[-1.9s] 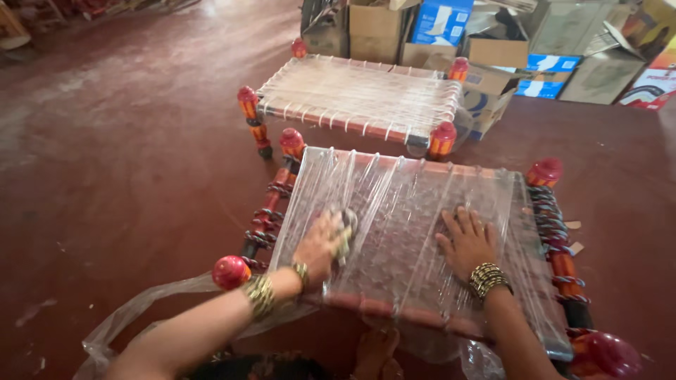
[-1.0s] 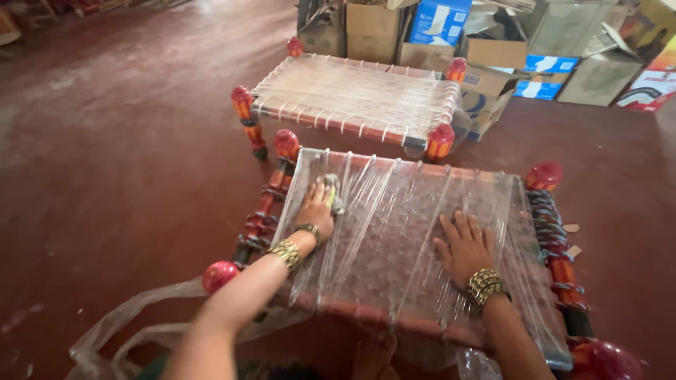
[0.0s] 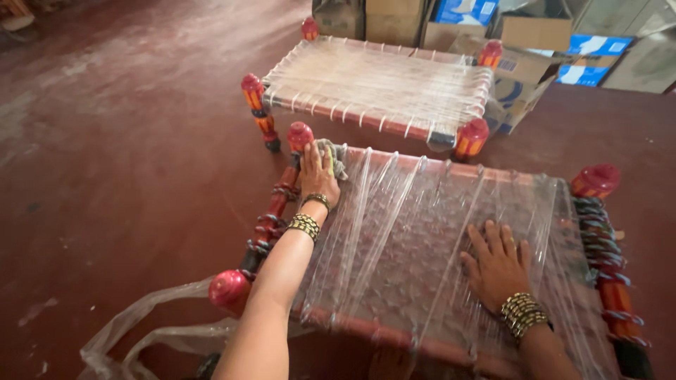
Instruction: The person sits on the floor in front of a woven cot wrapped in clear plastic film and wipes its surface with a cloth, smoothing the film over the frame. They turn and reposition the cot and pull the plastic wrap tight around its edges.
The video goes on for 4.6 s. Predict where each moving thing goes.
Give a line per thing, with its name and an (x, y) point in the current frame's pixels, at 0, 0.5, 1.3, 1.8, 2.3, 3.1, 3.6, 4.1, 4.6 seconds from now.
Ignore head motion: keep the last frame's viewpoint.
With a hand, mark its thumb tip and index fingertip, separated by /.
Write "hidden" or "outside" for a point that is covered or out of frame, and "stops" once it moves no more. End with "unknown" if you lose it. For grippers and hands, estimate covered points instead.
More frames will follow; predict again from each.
grey wiping cloth: (333, 159) (324, 217) (364, 214) (362, 186) (350, 287) (406, 184) (379, 260) (418, 257) (437, 196)
left hand: (331, 173)/(327, 140) (316, 233)/(323, 205) (370, 221)/(366, 193) (370, 195)/(363, 165) (351, 305)/(358, 268) (403, 192)/(409, 160) (377, 271)/(388, 249) (417, 268)/(426, 236) (436, 201)/(440, 166)

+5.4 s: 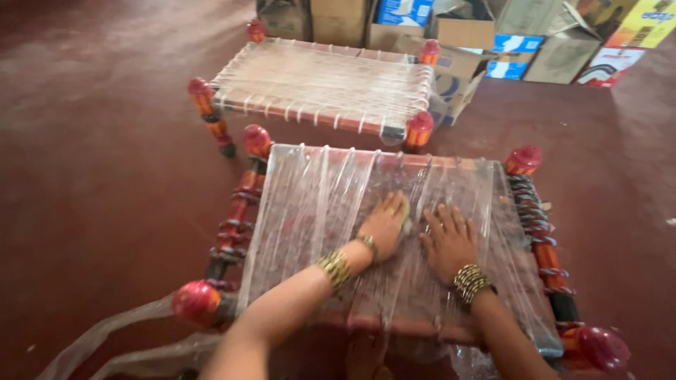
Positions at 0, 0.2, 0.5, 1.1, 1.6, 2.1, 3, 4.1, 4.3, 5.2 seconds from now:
grey wiping cloth: (405, 218) (416, 180) (411, 215) (421, 194) (419, 269) (418, 213) (414, 170) (482, 172) (402, 173) (438, 153)
left hand: (400, 228)/(405, 198) (409, 182)/(410, 154) (412, 225)/(405, 196) (414, 200)/(416, 171) (425, 276)/(420, 244) (417, 222)/(404, 181) (380, 210)/(369, 177) stops
right hand: (424, 237)/(428, 211) (425, 239)/(429, 212) (426, 230)/(433, 200) (428, 235)/(434, 211) (427, 233)/(429, 211) (421, 230)/(422, 205) (393, 187)/(395, 167) (442, 182)/(462, 159) (385, 205)/(392, 184) (429, 170)/(436, 156)

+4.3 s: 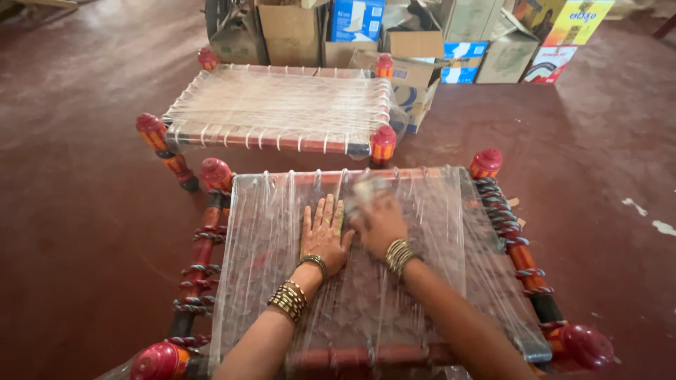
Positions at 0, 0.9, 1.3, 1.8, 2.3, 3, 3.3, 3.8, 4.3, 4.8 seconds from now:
grey wiping cloth: (370, 190) (403, 166) (447, 172) (488, 154) (476, 165) (492, 188) (497, 213) (475, 245) (512, 285) (550, 284)
right hand: (357, 225)/(361, 202) (396, 184)/(401, 169) (431, 184)/(438, 184) (489, 166)/(487, 162) (481, 145)/(501, 155) (474, 203)/(485, 200) (477, 246)/(482, 244) (468, 264)/(485, 228) (524, 302)/(520, 287) (568, 273)/(566, 275)

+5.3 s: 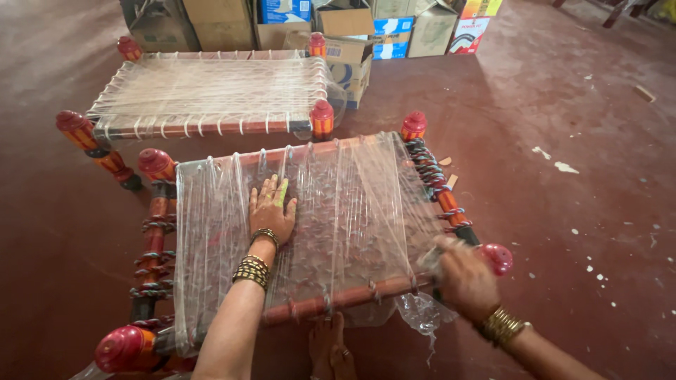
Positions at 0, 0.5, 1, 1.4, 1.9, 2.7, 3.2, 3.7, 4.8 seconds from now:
grey wiping cloth: (433, 259) (434, 266) (465, 245) (503, 238) (486, 236) (482, 236) (482, 287) (464, 290) hidden
right hand: (434, 268)/(439, 262) (430, 289)/(424, 268) (477, 245)/(480, 240) (508, 257)/(516, 250) (488, 244)/(482, 232) (512, 225)/(492, 229) (463, 276)/(483, 261) (439, 291)/(487, 272) (430, 294)/(425, 281)

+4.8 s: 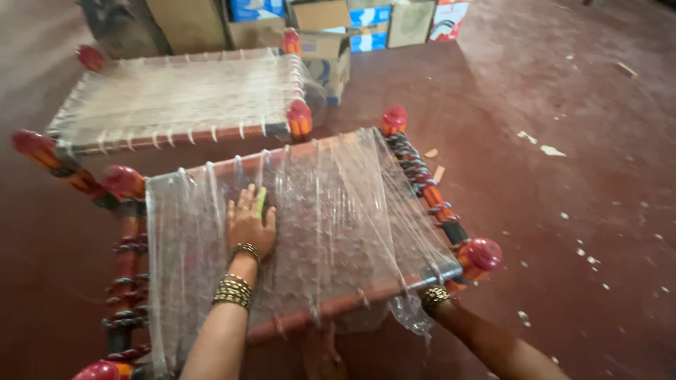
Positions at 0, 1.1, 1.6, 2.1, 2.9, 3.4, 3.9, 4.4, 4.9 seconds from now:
grey wiping cloth: hidden hidden (482, 235) (464, 223) (428, 211) (445, 234) (472, 229) (479, 222) (455, 232)
right hand: (423, 290)/(418, 277) (451, 252)/(438, 251) (472, 227)/(459, 230) (467, 220)/(455, 221) (441, 224)/(441, 200) (456, 242)/(450, 229) (492, 228)/(474, 227) (514, 218)/(484, 218) (487, 211)/(468, 219)

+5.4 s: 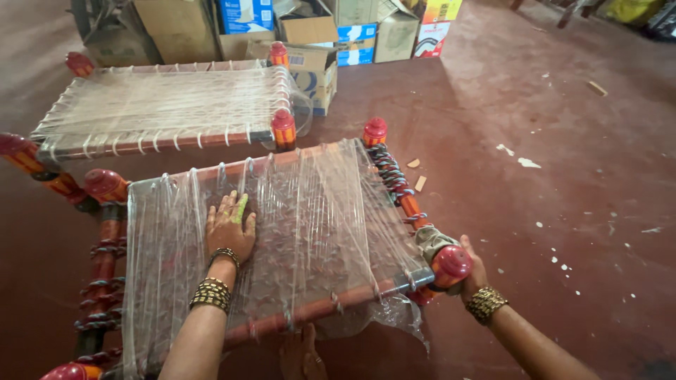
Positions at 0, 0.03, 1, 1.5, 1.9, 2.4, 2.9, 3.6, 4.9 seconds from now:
grey wiping cloth: (433, 243) (434, 243) (438, 302) (432, 315) (417, 330) (423, 338) (471, 288) (416, 321) (486, 280)
left hand: (254, 212)/(244, 189) (254, 212)/(244, 189) (251, 212)/(242, 190) (250, 213)/(241, 189) (251, 212)/(242, 189) (258, 208)/(247, 182) (399, 262)/(387, 224) (395, 287)/(399, 247) (397, 283)/(402, 244)
right hand: (465, 235)/(443, 246) (465, 235)/(442, 246) (429, 259)/(416, 265) (410, 304)/(417, 290) (413, 290)/(419, 277) (414, 282)/(427, 284) (496, 242)/(487, 240) (417, 279)/(438, 269) (504, 259)/(495, 245)

